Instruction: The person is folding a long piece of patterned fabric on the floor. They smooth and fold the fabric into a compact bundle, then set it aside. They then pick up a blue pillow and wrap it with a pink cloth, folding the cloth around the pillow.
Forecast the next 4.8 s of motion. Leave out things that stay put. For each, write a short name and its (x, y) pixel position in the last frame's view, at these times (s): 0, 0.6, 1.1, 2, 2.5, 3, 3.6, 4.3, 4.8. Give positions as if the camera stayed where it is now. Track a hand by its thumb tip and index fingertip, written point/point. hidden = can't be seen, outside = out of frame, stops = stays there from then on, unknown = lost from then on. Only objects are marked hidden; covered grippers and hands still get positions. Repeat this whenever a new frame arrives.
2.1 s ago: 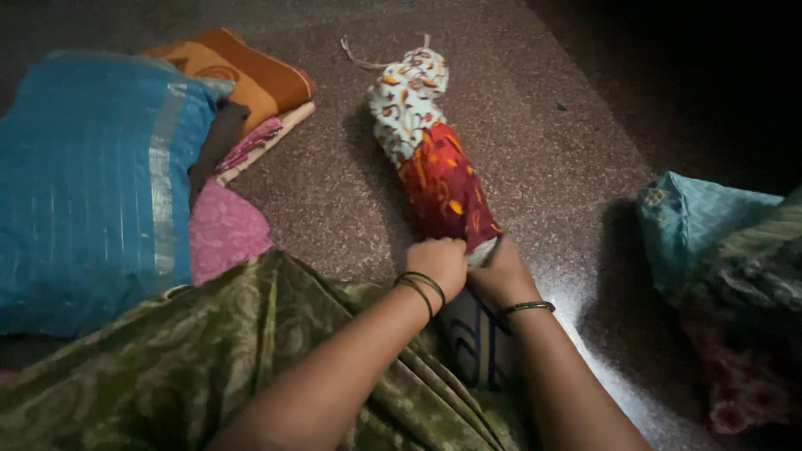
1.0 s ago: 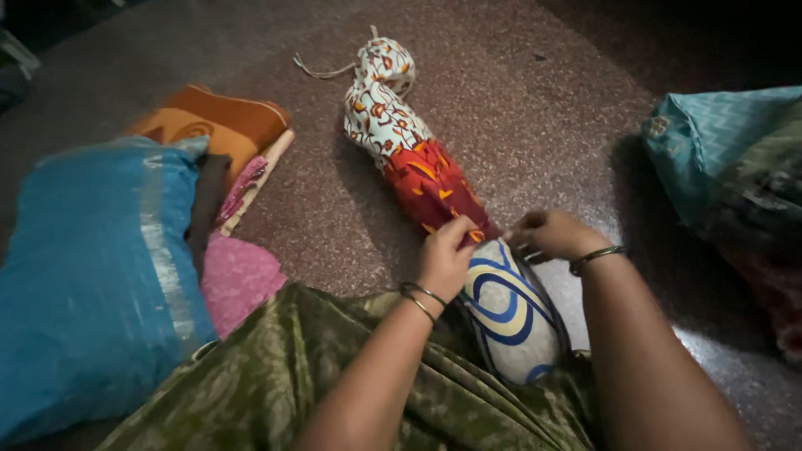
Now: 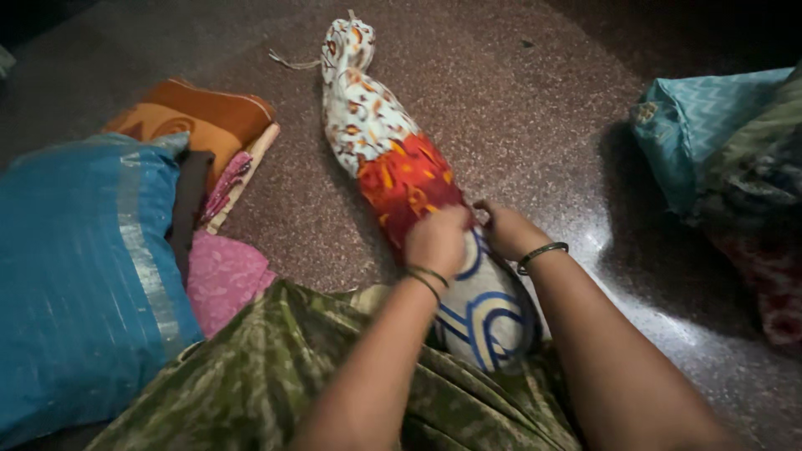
red and white floral bolster cover: (388, 148) (410, 130) (406, 129) (408, 140) (419, 148) (415, 139) (442, 112) (464, 110) (473, 106)
grey pillow with blue swirl pattern: (485, 307) (494, 304) (486, 303) (489, 312) (502, 316) (485, 304) (484, 295) (489, 295) (499, 283)
left hand: (459, 224)/(463, 227) (481, 241)/(474, 205) (482, 218)/(478, 191) (474, 243)/(478, 225) (474, 273)/(462, 268) (418, 249)/(409, 227) (453, 225)/(452, 220) (467, 227)/(450, 205) (452, 234)/(446, 211)
right hand: (483, 230)/(475, 205) (498, 212)/(491, 204) (492, 222)/(484, 213) (485, 235)/(482, 228) (494, 242)/(493, 213) (462, 255)/(480, 208) (500, 228)/(502, 223) (496, 249)/(493, 175) (520, 192)/(528, 152)

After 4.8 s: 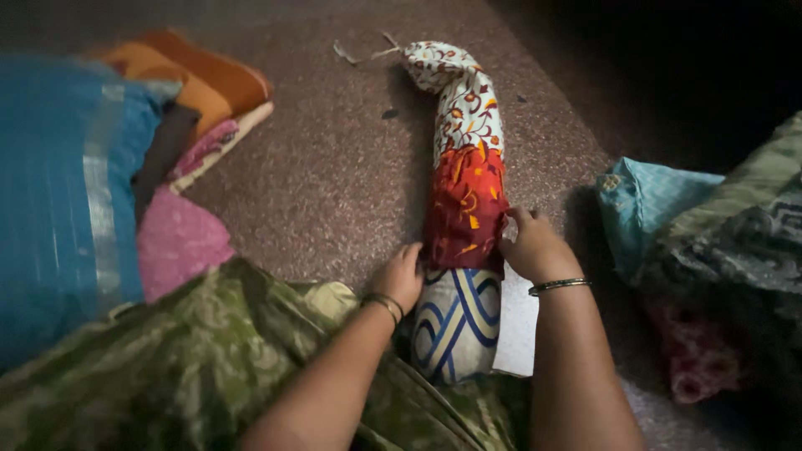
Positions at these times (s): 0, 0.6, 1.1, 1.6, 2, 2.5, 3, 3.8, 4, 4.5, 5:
red and white floral bolster cover: (469, 153) (484, 172) (483, 174) (480, 176) (475, 172) (458, 162) (466, 176) (452, 178) (442, 181) (387, 159) (387, 159)
grey pillow with blue swirl pattern: (456, 322) (451, 329) (449, 329) (445, 318) (460, 341) (476, 321) (493, 337) (477, 330) (470, 338) (416, 329) (410, 328)
left hand: (419, 266)/(419, 242) (448, 249)/(448, 245) (454, 262)/(446, 237) (409, 267)/(406, 263) (465, 270)/(463, 270) (439, 270)/(432, 256) (469, 301)/(469, 299) (419, 302)/(420, 294) (419, 304)/(409, 273) (359, 265)/(351, 261) (401, 259)/(382, 238)
right hand: (495, 240)/(508, 207) (480, 262)/(497, 234) (468, 258)/(479, 255) (465, 262)/(476, 264) (498, 270)/(498, 266) (481, 250)/(486, 247) (514, 295)/(502, 287) (493, 241)/(497, 263) (476, 251)/(485, 259) (435, 276)/(422, 237) (439, 290)/(440, 267)

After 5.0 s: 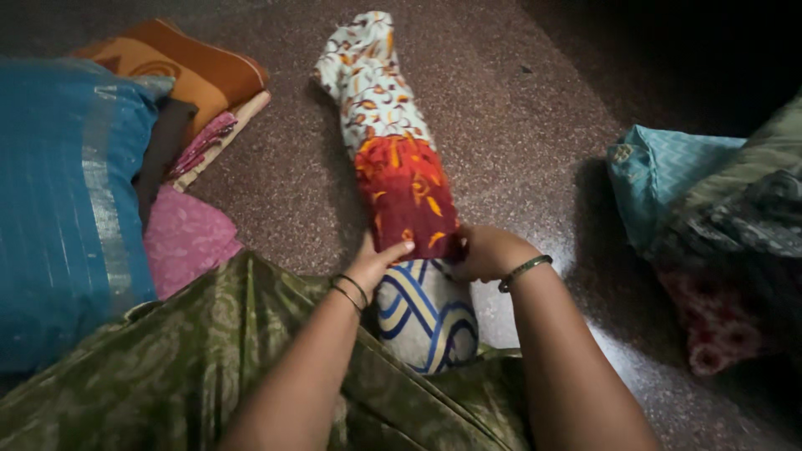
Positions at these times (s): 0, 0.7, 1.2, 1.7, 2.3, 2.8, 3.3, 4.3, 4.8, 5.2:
red and white floral bolster cover: (391, 140) (454, 136) (456, 145) (463, 160) (453, 174) (433, 164) (411, 144) (386, 172) (386, 176) (382, 168)
grey pillow with blue swirl pattern: (426, 313) (440, 316) (457, 330) (452, 331) (435, 326) (442, 312) (485, 290) (467, 334) (449, 329) (441, 328)
left hand: (412, 244)/(391, 223) (438, 261)/(411, 229) (449, 283)/(450, 282) (435, 275)/(437, 269) (391, 294)/(388, 292) (399, 290)/(398, 288) (428, 296)/(429, 294) (455, 306)/(459, 299) (439, 295)/(425, 245) (436, 274)/(443, 264)
right hand: (453, 274)/(454, 249) (462, 255)/(467, 247) (478, 266)/(482, 263) (459, 310)/(475, 302) (478, 320)/(480, 305) (478, 292)/(477, 278) (499, 215)/(493, 217) (473, 270)/(478, 249) (466, 285)/(469, 275) (450, 299)/(456, 300)

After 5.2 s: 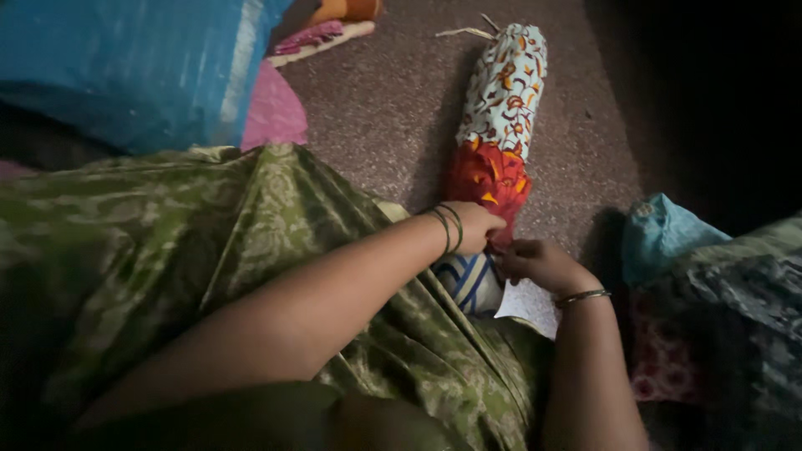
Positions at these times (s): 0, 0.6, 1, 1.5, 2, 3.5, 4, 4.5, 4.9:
red and white floral bolster cover: (496, 138) (436, 129) (467, 141) (489, 157) (496, 165) (523, 167) (520, 157) (519, 160) (513, 173)
grey pillow with blue swirl pattern: (470, 282) (435, 263) (455, 280) (471, 309) (451, 292) (482, 304) (473, 303) (468, 306) (464, 308)
left hand: (484, 241)/(490, 237) (433, 220)/(413, 165) (455, 253)/(459, 199) (481, 277)/(479, 274) (450, 273)/(433, 243) (461, 249)/(465, 247) (483, 264)/(475, 257) (482, 280)/(472, 273) (461, 271)/(455, 262)
right hand: (500, 258)/(496, 264) (472, 247)/(473, 230) (479, 258)/(488, 250) (493, 268)/(493, 258) (475, 289)/(473, 290) (502, 293)/(526, 240) (490, 273)/(515, 240) (500, 287)/(497, 275) (486, 299)/(482, 291)

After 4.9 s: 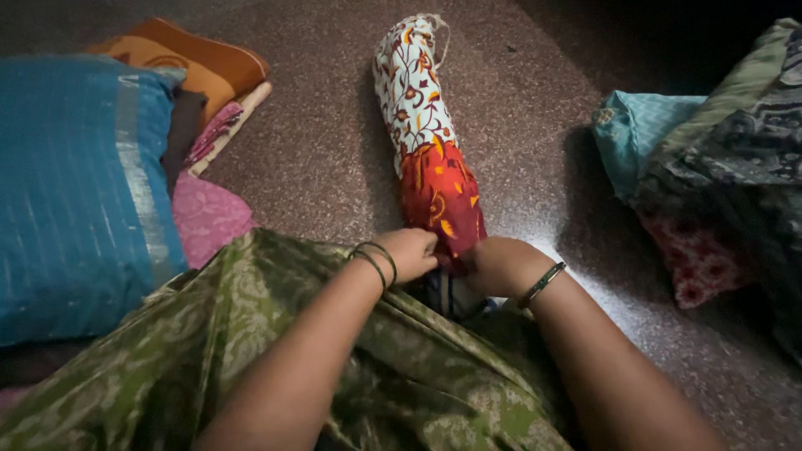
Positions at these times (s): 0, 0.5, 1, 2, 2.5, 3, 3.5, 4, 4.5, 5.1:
red and white floral bolster cover: (426, 144) (424, 125) (430, 109) (447, 101) (465, 91) (495, 61) (498, 59) (510, 55) (502, 52) (479, 36)
grey pillow with blue swirl pattern: (454, 294) (440, 265) (441, 235) (462, 224) (484, 205) (512, 160) (512, 152) (505, 158) (510, 154) (487, 148)
left hand: (435, 260)/(428, 252) (444, 229)/(442, 224) (427, 227)/(423, 194) (442, 213)/(441, 213) (474, 197)/(471, 194) (468, 178)/(455, 151) (483, 144)/(479, 125) (470, 149)/(468, 149) (467, 167)/(458, 166) (487, 120)/(489, 116)
right hand: (464, 279)/(460, 271) (466, 278)/(470, 228) (465, 228)/(494, 182) (444, 247)/(483, 216) (464, 208)/(468, 211) (504, 178)/(538, 183) (516, 150)/(506, 165) (488, 162)/(519, 169) (478, 161)/(525, 155) (469, 177)/(501, 142)

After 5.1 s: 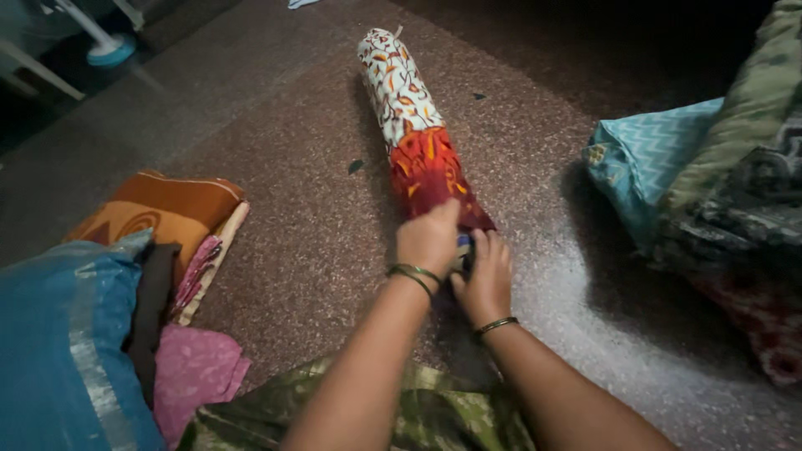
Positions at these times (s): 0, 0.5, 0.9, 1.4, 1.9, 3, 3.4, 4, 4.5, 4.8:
red and white floral bolster cover: (417, 134) (389, 159) (392, 159) (391, 179) (358, 179) (314, 241) (329, 225) (356, 197) (365, 195) (366, 199)
grey pillow with blue swirl pattern: (462, 246) (466, 249) (469, 252) (453, 263) (436, 275) hidden hidden hidden hidden hidden
left hand: (450, 220)/(451, 214) (408, 268)/(389, 249) (448, 265)/(427, 236) (475, 273)/(464, 261) (408, 317)/(403, 302) (444, 324)/(441, 329) (467, 312)/(465, 313) (412, 273)/(418, 264) (420, 309)/(417, 281) (398, 293)/(385, 287)
right hand: (455, 276)/(478, 233) (429, 279)/(415, 264) (455, 265)/(484, 247) (459, 263)/(463, 268) (429, 294)/(444, 267) (422, 299)/(414, 289) (428, 285)/(411, 281) (434, 270)/(417, 270) (448, 263)/(436, 260) (415, 306)/(417, 263)

